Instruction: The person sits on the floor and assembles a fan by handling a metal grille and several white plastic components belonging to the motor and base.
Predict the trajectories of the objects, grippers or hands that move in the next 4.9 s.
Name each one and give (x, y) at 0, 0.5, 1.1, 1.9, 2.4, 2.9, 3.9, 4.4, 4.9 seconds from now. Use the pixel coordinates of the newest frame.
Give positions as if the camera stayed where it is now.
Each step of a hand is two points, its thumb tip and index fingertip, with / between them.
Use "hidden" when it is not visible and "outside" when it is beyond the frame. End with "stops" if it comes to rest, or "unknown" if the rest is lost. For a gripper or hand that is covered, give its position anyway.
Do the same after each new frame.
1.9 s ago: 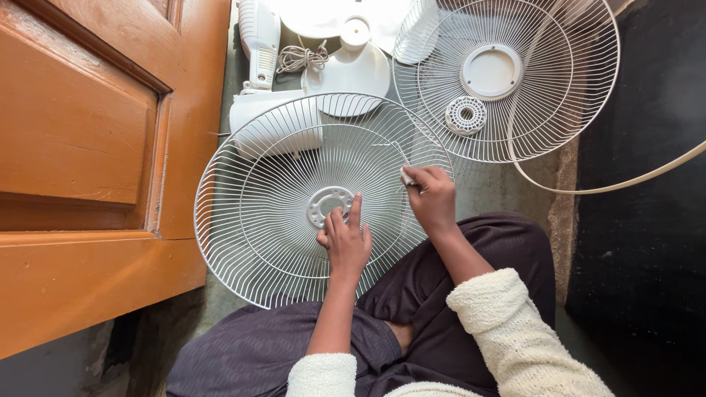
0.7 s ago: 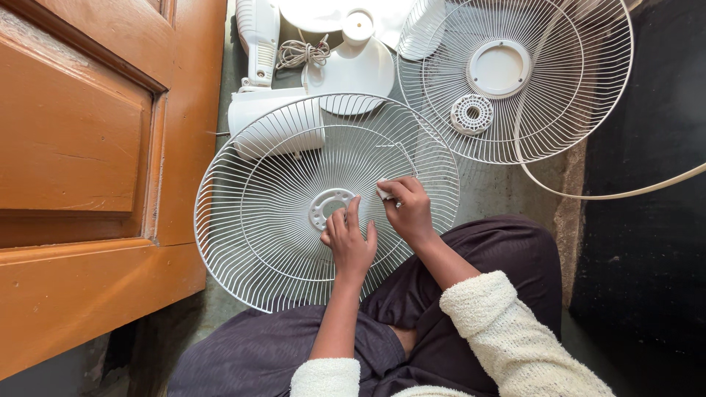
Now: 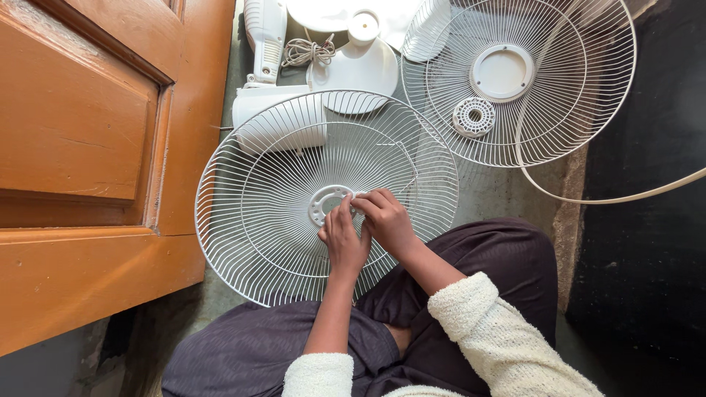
small white cleaning cloth: (357, 197) (379, 193) (414, 173) (387, 182) (367, 196) (367, 199) (410, 172) (416, 167) (401, 170)
right hand: (363, 211)/(355, 200) (385, 196)/(373, 187) (412, 177)/(413, 166) (386, 184)/(382, 176) (370, 197)/(363, 190) (370, 201)/(363, 191) (405, 172)/(410, 165) (411, 168)/(415, 160) (400, 173)/(398, 162)

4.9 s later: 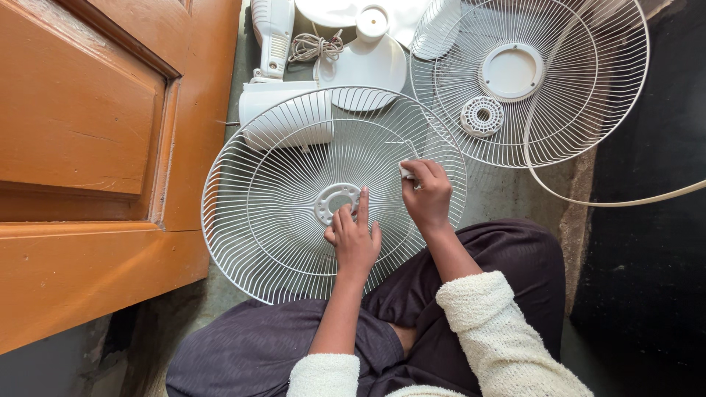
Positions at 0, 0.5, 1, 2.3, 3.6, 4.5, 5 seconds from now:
small white cleaning cloth: (406, 171) (384, 186) (365, 196) (402, 173) (406, 166) (385, 182) (364, 193)
left hand: (376, 226)/(364, 191) (378, 226)/(362, 191) (381, 222)/(349, 191) (374, 226)/(361, 190) (373, 224)/(360, 189) (373, 223)/(354, 190) (375, 222)/(352, 190)
right hand: (405, 173)/(404, 163) (384, 186)/(379, 178) (368, 199)/(363, 187) (393, 171)/(403, 170) (405, 170)/(403, 165) (385, 184)/(382, 177) (371, 199)/(363, 193)

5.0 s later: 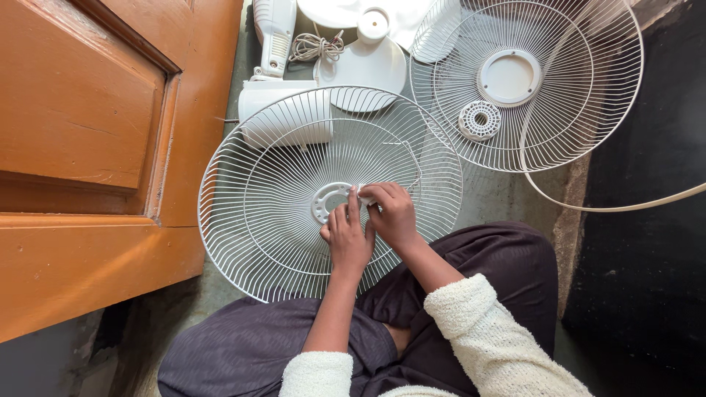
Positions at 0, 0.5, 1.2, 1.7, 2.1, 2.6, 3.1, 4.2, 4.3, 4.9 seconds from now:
small white cleaning cloth: (364, 193) (365, 196) (388, 182) (402, 175) (415, 169) (414, 166) (397, 172) (370, 191) stops
right hand: (370, 199)/(363, 193) (359, 198)/(362, 185) (378, 180)/(384, 175) (392, 171)/(398, 168) (407, 166)/(413, 163) (410, 164)/(415, 157) (392, 171)/(395, 162) (375, 193)/(370, 180) (374, 195)/(367, 181) (368, 197)/(363, 186)

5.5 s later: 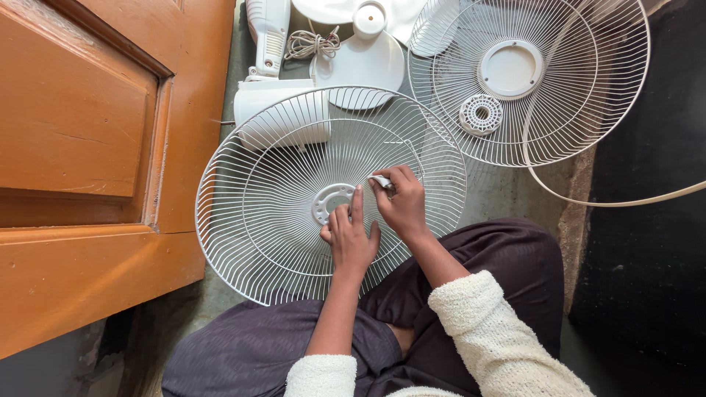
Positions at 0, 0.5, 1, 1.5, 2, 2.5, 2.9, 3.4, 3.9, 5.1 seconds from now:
small white cleaning cloth: (381, 181) (397, 170) (413, 161) (401, 161) (382, 179) (360, 194) (376, 184) (394, 173) (413, 162) (381, 177)
right hand: (372, 179)/(376, 174) (390, 167)/(395, 163) (410, 161)/(413, 153) (407, 168)/(400, 151) (387, 182)/(377, 167) (370, 203)/(357, 187) (368, 185)/(372, 177) (384, 170)/(391, 166) (401, 157)/(410, 153) (380, 178)/(376, 165)

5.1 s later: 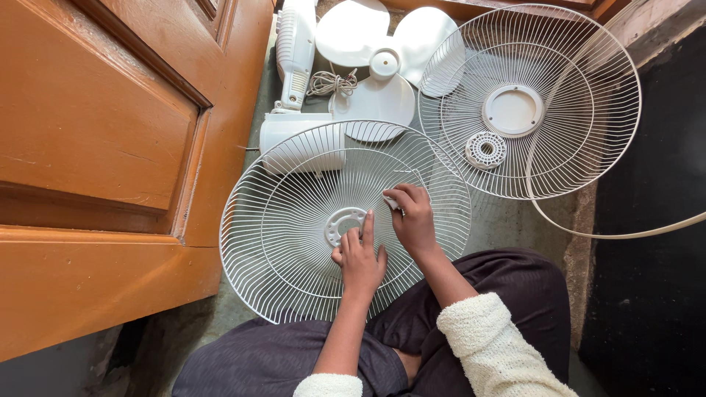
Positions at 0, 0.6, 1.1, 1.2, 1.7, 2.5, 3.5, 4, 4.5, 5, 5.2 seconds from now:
small white cleaning cloth: (392, 202) (373, 216) (371, 216) (372, 214) (387, 214) (449, 220) (440, 237) (407, 229) (395, 225) (372, 202) (367, 179)
left hand: (384, 250)/(369, 214) (382, 253)/(368, 220) (380, 258)/(370, 226) (379, 261)/(369, 226) (364, 263)/(370, 220) (363, 265)/(356, 222) outside outside (364, 295)/(344, 270) (373, 283)/(371, 245) (370, 283)/(368, 243)
right hand: (390, 202)/(387, 191) (377, 219)/(368, 206) (375, 220)/(366, 207) (376, 219)/(367, 204) (382, 214)/(379, 206) (439, 221)/(442, 212) (440, 236)/(433, 224) (406, 233)/(402, 224) (392, 227)/(392, 216) (369, 205)/(369, 199) (365, 182)/(365, 175)

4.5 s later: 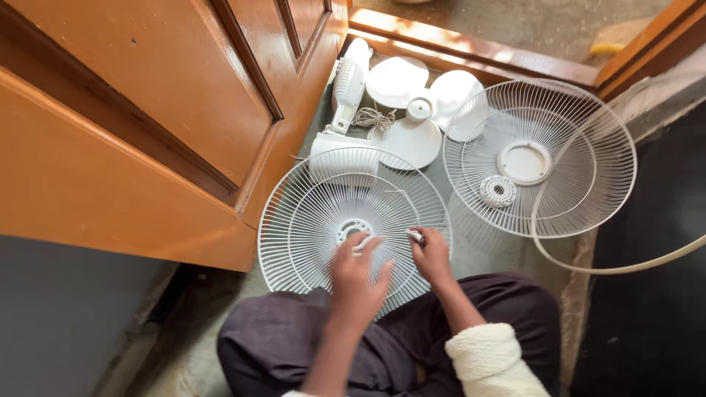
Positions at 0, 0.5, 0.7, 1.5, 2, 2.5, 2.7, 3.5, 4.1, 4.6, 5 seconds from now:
small white cleaning cloth: (415, 236) (398, 214) (398, 195) (379, 199) (370, 207) (362, 215) (362, 215) (382, 185) (370, 200) (360, 220) (364, 218)
left hand: (389, 267)/(378, 242) (385, 289)/(389, 254) (382, 289)/(387, 253) (388, 289)/(395, 253) (395, 285)/(382, 247) (391, 268)/(377, 237) stops
right hand: (412, 237)/(413, 228) (395, 216)/(396, 211) (395, 197)/(397, 191) (383, 204)/(378, 194) (374, 217)/(368, 202) (367, 228)/(361, 210) (367, 227)/(360, 212) (385, 195)/(380, 183) (376, 209)/(368, 197) (366, 226)/(360, 212) (368, 223)/(358, 213)

